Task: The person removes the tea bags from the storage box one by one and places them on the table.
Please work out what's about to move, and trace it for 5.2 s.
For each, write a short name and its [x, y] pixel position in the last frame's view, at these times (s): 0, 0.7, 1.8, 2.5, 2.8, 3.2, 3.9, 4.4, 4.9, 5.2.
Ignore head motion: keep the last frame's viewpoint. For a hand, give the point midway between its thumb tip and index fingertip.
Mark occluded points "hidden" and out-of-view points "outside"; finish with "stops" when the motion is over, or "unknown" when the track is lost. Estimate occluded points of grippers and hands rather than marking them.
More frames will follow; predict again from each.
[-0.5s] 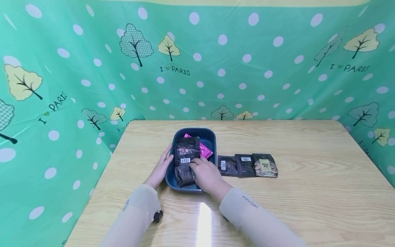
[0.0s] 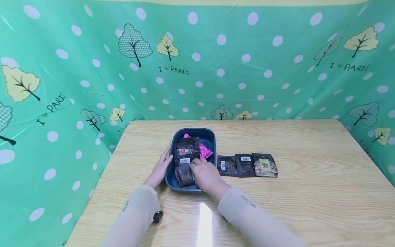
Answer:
black tea bag with barcode: [185, 176] [186, 176] [186, 177] [190, 160] [199, 155] [214, 150] [242, 151] [259, 153] [277, 158] [280, 161]
right hand: [190, 170] [191, 172] [187, 171] [197, 162] [204, 157] [219, 154] [248, 154] [265, 155] [284, 161] [287, 164]

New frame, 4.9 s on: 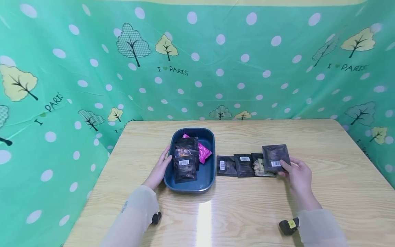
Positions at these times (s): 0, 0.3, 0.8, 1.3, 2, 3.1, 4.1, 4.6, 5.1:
black tea bag with barcode: [276, 158] [280, 161] [279, 164] stops
right hand: [283, 160] [286, 163] [286, 165] [288, 166] [289, 167] [290, 170] [294, 167] stops

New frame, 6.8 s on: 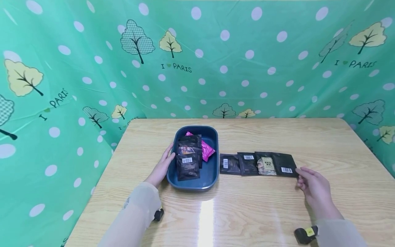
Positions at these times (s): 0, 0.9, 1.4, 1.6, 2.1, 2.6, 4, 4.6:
right hand: [297, 169] [284, 151] [262, 141] [248, 140] [221, 142] [205, 151] [189, 164] [189, 164]

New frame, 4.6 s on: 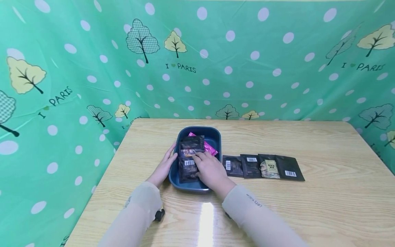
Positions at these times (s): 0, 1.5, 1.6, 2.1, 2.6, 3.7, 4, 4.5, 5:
black tea bag with barcode: [188, 170] [190, 175] [190, 175] [189, 175] [189, 165] [223, 158] [234, 166] [237, 183] [234, 185]
right hand: [192, 165] [194, 166] [194, 166] [191, 165] [191, 159] [233, 149] [241, 156] [242, 171] [240, 174]

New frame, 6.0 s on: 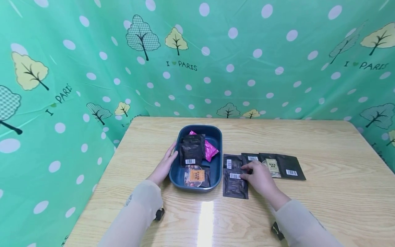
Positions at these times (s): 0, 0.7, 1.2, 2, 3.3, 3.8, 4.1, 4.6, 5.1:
tea bag with orange label: [197, 176] [197, 176] [197, 176] [192, 177] [193, 177] [193, 174] [192, 172] [191, 167] [192, 163]
right hand: [240, 174] [225, 163] [201, 164] [194, 173] [197, 172] [197, 170] [195, 170] [192, 168] [194, 164]

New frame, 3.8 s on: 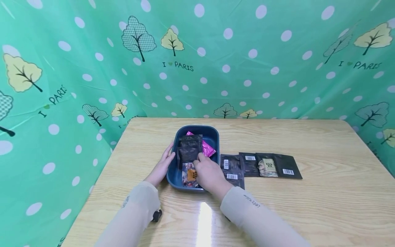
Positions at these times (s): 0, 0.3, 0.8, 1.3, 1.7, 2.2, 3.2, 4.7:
tea bag with orange label: [190, 174] [190, 172] [188, 167] [189, 163] [188, 160] [189, 158] [231, 155] [257, 182]
right hand: [194, 170] [192, 170] [189, 169] [191, 164] [191, 163] [193, 163] [237, 163] [265, 186]

